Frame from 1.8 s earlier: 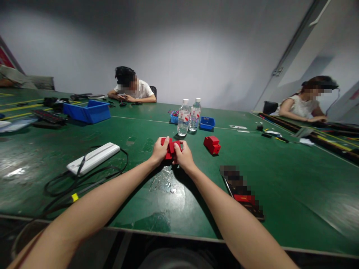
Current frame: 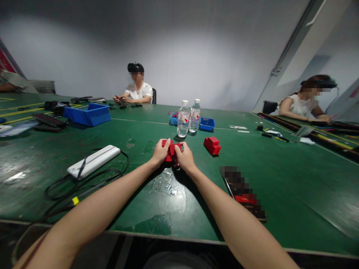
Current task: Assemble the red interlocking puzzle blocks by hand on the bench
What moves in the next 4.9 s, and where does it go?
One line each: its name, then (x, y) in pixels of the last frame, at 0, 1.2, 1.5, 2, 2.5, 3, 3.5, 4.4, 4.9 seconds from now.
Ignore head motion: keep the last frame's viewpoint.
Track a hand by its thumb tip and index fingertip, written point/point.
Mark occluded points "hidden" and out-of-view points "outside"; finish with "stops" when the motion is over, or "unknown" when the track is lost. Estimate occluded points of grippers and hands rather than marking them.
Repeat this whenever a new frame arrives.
left hand: (171, 139)/(169, 143) (168, 137)/(167, 139) (167, 137)/(167, 139) (167, 137)/(167, 139) (167, 138)/(168, 140) (168, 138)/(168, 140) (169, 138)/(168, 140) (170, 138)/(170, 140) (156, 135)/(160, 140)
right hand: (175, 146)/(176, 145) (177, 144)/(178, 144) (177, 144)/(178, 143) (179, 143)/(180, 144) (176, 145)/(177, 145) (176, 145)/(177, 145) (176, 145)/(176, 145) (174, 146)/(174, 144) (183, 140)/(183, 141)

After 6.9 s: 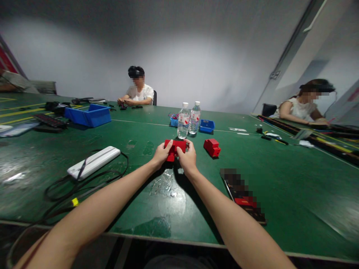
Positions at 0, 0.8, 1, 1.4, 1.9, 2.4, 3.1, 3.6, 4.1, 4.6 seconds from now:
left hand: (174, 140)/(174, 146) (169, 138)/(171, 142) (169, 138)/(171, 142) (174, 143)/(173, 142) (174, 143)/(174, 142) (174, 145)/(173, 144) (174, 149)/(174, 145) (175, 148)/(173, 145) (173, 144)/(171, 143) (170, 139)/(169, 142)
right hand: (179, 148)/(183, 140) (177, 147)/(180, 138) (177, 147)/(181, 140) (181, 145)/(184, 140) (183, 144)/(184, 137) (182, 145)/(182, 137) (179, 145)/(179, 136) (179, 147)/(176, 139) (182, 144)/(186, 141) (176, 146)/(181, 142)

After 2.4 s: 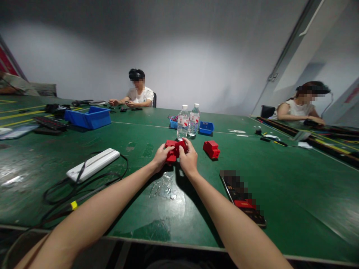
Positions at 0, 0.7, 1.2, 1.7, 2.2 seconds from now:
left hand: (174, 147)/(173, 146) (174, 150)/(173, 147) (174, 150)/(172, 147) (173, 146)/(171, 144) (169, 141)/(169, 143)

